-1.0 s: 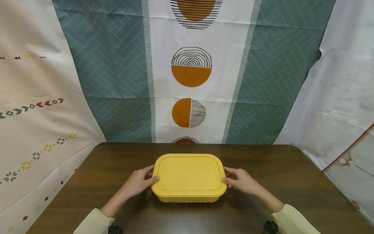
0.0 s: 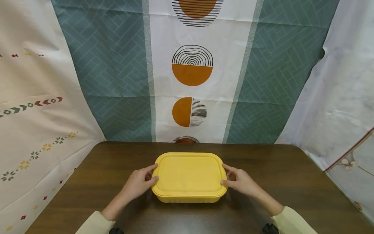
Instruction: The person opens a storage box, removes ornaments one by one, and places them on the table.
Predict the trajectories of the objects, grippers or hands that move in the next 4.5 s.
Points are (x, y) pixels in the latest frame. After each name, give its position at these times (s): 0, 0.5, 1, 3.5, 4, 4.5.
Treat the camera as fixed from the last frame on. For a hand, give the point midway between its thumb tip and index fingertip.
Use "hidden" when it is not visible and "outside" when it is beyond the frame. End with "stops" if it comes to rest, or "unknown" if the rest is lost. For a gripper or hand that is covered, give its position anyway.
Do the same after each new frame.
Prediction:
yellow plastic lid: (189, 174) (189, 173) (178, 172) (108, 185) (112, 184) (114, 184)
left hand: (156, 172) (156, 171) (143, 170) unknown
right hand: (220, 173) (220, 172) (209, 171) (137, 189) (137, 191) (132, 199)

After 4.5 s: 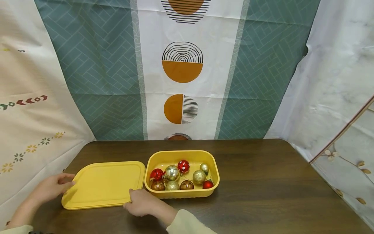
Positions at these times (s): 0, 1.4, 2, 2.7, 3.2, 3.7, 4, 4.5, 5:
gold glitter ball ornament: (199, 177) (199, 177) (199, 177) (199, 176) (205, 162) (227, 150) (232, 154) (230, 158) (229, 158)
left hand: (73, 179) (145, 168) (150, 172) stops
right hand: (123, 198) (194, 171) (195, 173) (196, 177) (203, 162) (226, 150) (232, 153) stops

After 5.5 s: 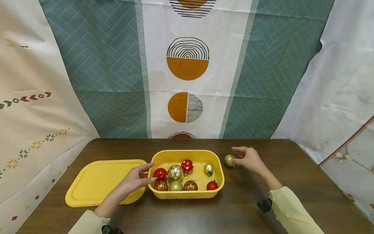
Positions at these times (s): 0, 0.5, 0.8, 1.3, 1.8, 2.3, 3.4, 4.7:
copper ribbed ball ornament: (190, 187) (190, 187) (190, 187) (190, 186) (191, 185) (205, 169) (251, 159) (245, 161)
right hand: (229, 155) (200, 172) (190, 182) (188, 186) (189, 184) (204, 169) (251, 158) (247, 159)

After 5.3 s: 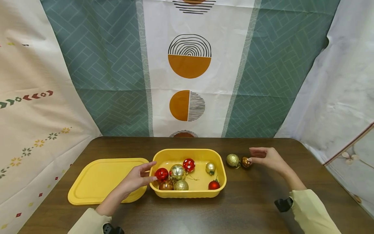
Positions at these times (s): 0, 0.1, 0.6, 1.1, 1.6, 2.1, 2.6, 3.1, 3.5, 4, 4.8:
gold glitter ball ornament: (181, 186) (181, 186) (181, 186) (181, 186) (181, 186) (181, 186) (187, 179) (211, 167) (231, 163) (240, 168) (235, 171)
right hand: (248, 155) (243, 155) (207, 166) (183, 181) (180, 186) (180, 186) (187, 179) (212, 166) (232, 163) (242, 166) (237, 170)

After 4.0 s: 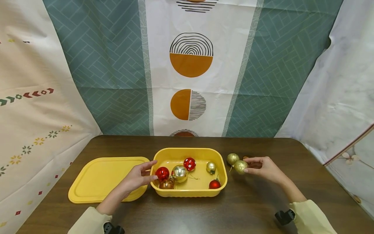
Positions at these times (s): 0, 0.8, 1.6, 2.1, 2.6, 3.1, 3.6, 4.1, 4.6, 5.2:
large shiny gold ball ornament: (179, 174) (179, 174) (179, 174) (179, 174) (179, 174) (179, 174) (179, 173) (179, 173) (179, 173) (194, 169)
right hand: (243, 166) (238, 170) (240, 169) (236, 165) (211, 166) (187, 170) (177, 173) (177, 173) (177, 173) (194, 169)

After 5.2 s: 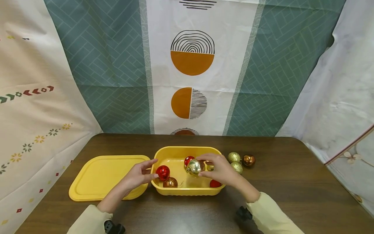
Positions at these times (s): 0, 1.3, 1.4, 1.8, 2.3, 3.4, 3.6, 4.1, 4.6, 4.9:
large shiny gold ball ornament: (195, 168) (252, 166) (252, 168) (253, 170) (253, 170) (252, 171) (252, 172) (247, 178) stops
right hand: (195, 168) (254, 167) (255, 167) (254, 169) (254, 169) (253, 169) (254, 169) (250, 169) (228, 171) (214, 173)

